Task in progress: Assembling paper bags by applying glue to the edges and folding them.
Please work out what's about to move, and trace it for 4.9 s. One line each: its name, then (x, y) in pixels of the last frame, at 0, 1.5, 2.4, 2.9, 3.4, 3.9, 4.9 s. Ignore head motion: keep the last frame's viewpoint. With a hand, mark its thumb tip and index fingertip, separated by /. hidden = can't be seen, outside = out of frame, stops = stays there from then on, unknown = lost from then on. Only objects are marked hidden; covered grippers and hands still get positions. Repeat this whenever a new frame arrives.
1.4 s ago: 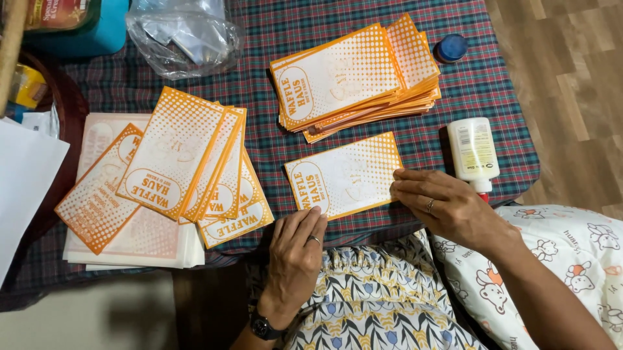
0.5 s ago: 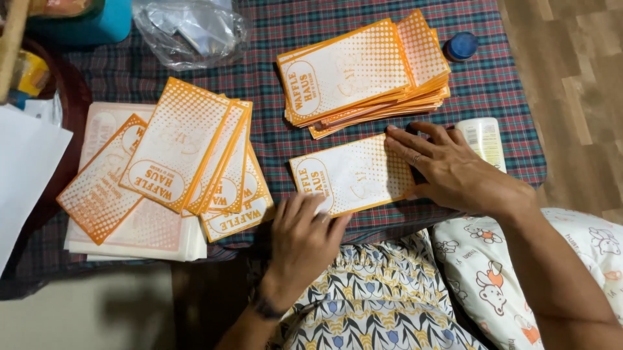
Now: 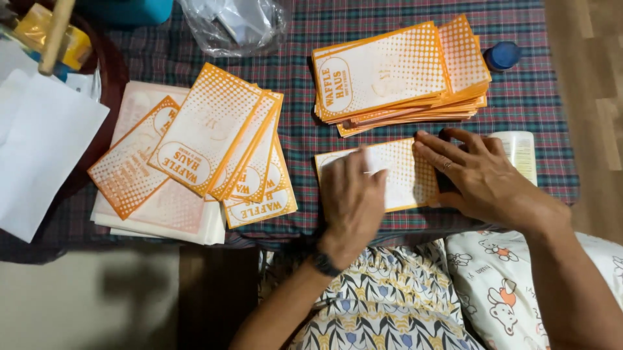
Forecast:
white glue bottle with red nozzle: (516, 157) (516, 157) (516, 157) (516, 157) (508, 163) (503, 148) (502, 182)
orange and white Waffle Haus paper bag: (380, 178) (189, 87) (223, 123) stops
orange and white Waffle Haus paper bag: (381, 72) (383, 112) (380, 167) (385, 167) (375, 157) (372, 146) (371, 145)
left hand: (388, 173)/(365, 147) (185, 138)/(173, 89) (372, 199)/(369, 193) (401, 202)/(402, 205) (412, 180)/(403, 141) (416, 194)/(403, 140) (413, 196)/(402, 141)
right hand: (431, 200)/(414, 142) (421, 127)/(404, 115) (496, 182)/(476, 176) (443, 189)/(414, 173) (496, 165)/(511, 154) (481, 165)/(514, 141) (487, 199)/(507, 182)

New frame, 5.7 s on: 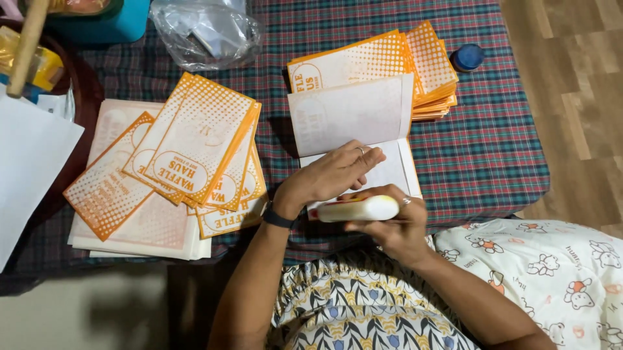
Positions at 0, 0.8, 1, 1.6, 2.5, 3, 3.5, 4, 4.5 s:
white glue bottle with red nozzle: (356, 209) (483, 143) (474, 144) (481, 143) stops
orange and white Waffle Haus paper bag: (353, 146) (358, 162) (363, 176) (362, 176) (361, 170) (361, 169) (376, 190) (382, 223) (386, 219)
left hand: (375, 150)/(372, 166) (394, 199)/(385, 179) (402, 232)/(391, 233) (337, 223)/(343, 207) (325, 209)/(333, 195) (334, 207)/(333, 196) (337, 207)/(337, 190) (337, 217)/(333, 207) (329, 214)/(328, 200)
right hand: (342, 227)/(354, 199) (478, 131)/(493, 114) (478, 133)/(503, 107) (414, 214)/(405, 195) (414, 211)/(401, 192) (415, 201)/(403, 198) (437, 194)/(433, 181) (446, 202)/(444, 186) (452, 197)/(452, 179)

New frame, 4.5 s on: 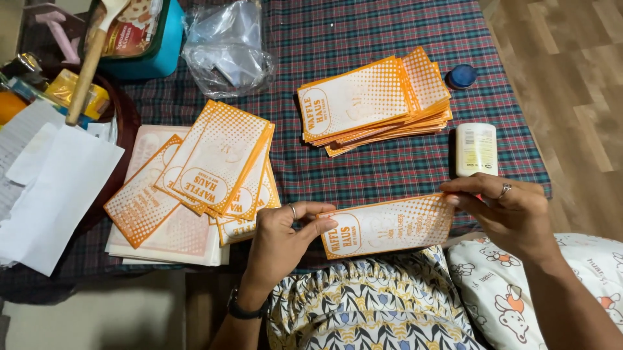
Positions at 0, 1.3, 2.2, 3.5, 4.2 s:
orange and white Waffle Haus paper bag: (386, 226) (361, 194) (363, 198) (356, 197) (356, 211)
left hand: (333, 222)/(332, 209) (389, 251)/(393, 226) (354, 190)/(350, 170) (384, 228)/(316, 161) (312, 205)/(333, 193)
right hand: (448, 205)/(447, 188) (426, 211)/(408, 202) (390, 212)/(392, 180) (380, 231)/(386, 172) (388, 129)/(366, 102)

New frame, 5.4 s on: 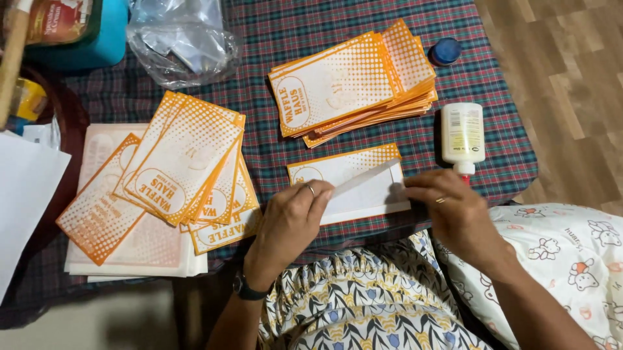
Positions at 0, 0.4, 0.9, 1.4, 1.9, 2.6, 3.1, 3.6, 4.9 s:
white glue bottle with red nozzle: (463, 137) (463, 137) (464, 138) (450, 162) (447, 153) (474, 192) (402, 207) (329, 216) (460, 146)
orange and white Waffle Haus paper bag: (349, 182) (349, 181) (344, 161) (342, 160) (342, 161) (341, 159) (341, 157) (338, 152) (345, 187)
left hand: (331, 195)/(334, 189) (394, 215)/(387, 208) (386, 196)/(364, 151) (396, 215)/(366, 147) (393, 230)/(364, 148) (386, 210)/(366, 150) (362, 178)/(368, 156) (354, 161)/(362, 157) (294, 205)/(294, 186)
right hand: (424, 190)/(401, 196) (398, 209)/(389, 180) (458, 147)/(458, 126) (447, 179)/(463, 148) (444, 168)/(463, 142) (471, 213)/(487, 187) (402, 221)/(414, 197) (333, 229)/(337, 202) (380, 210)/(362, 191)

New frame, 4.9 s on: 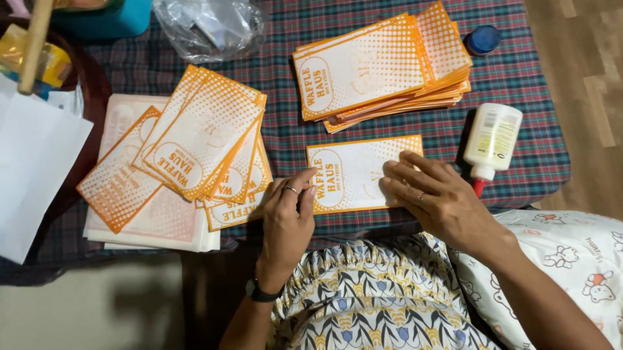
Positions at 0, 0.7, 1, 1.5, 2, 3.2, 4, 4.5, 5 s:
left hand: (312, 188)/(314, 169) (305, 201)/(304, 176) (316, 196)/(314, 180) (352, 206)/(353, 194) (351, 210)/(354, 196) (366, 192)/(363, 183) (317, 165)/(306, 145) (370, 207)/(302, 146) (392, 247)/(374, 176)
right hand: (399, 201)/(384, 179) (391, 201)/(379, 177) (391, 200)/(378, 178) (426, 189)/(416, 163) (423, 203)/(418, 185) (417, 199)/(411, 149) (416, 202)/(409, 143) (432, 197)/(410, 140) (398, 110)/(387, 85)

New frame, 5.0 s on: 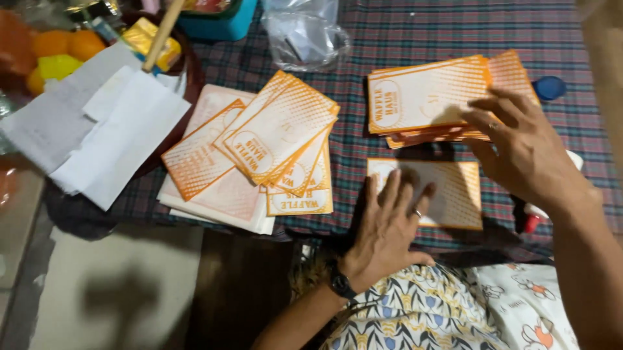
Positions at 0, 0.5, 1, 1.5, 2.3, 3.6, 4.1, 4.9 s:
white glue bottle with red nozzle: (570, 165) (570, 165) (570, 165) (562, 174) (605, 179) (583, 216) (571, 214) (430, 201)
orange and white Waffle Haus paper bag: (426, 193) (388, 169) (280, 127) stops
orange and white Waffle Haus paper bag: (429, 95) (433, 110) (427, 186) (425, 189) (430, 174) (427, 175) (422, 175) (431, 154)
left hand: (438, 266)/(430, 195) (324, 190)/(340, 155) (401, 196)/(393, 177) (420, 222)/(428, 201) (452, 196)/(464, 190) (465, 240)/(461, 168) (454, 216)/(454, 177) (453, 155)/(440, 185)
right hand: (469, 137)/(463, 113) (481, 125)/(459, 113) (498, 223)/(477, 188) (552, 193)/(593, 167) (595, 198)/(620, 193) (568, 239)/(586, 225) (548, 240)/(567, 236) (410, 223)/(425, 199)

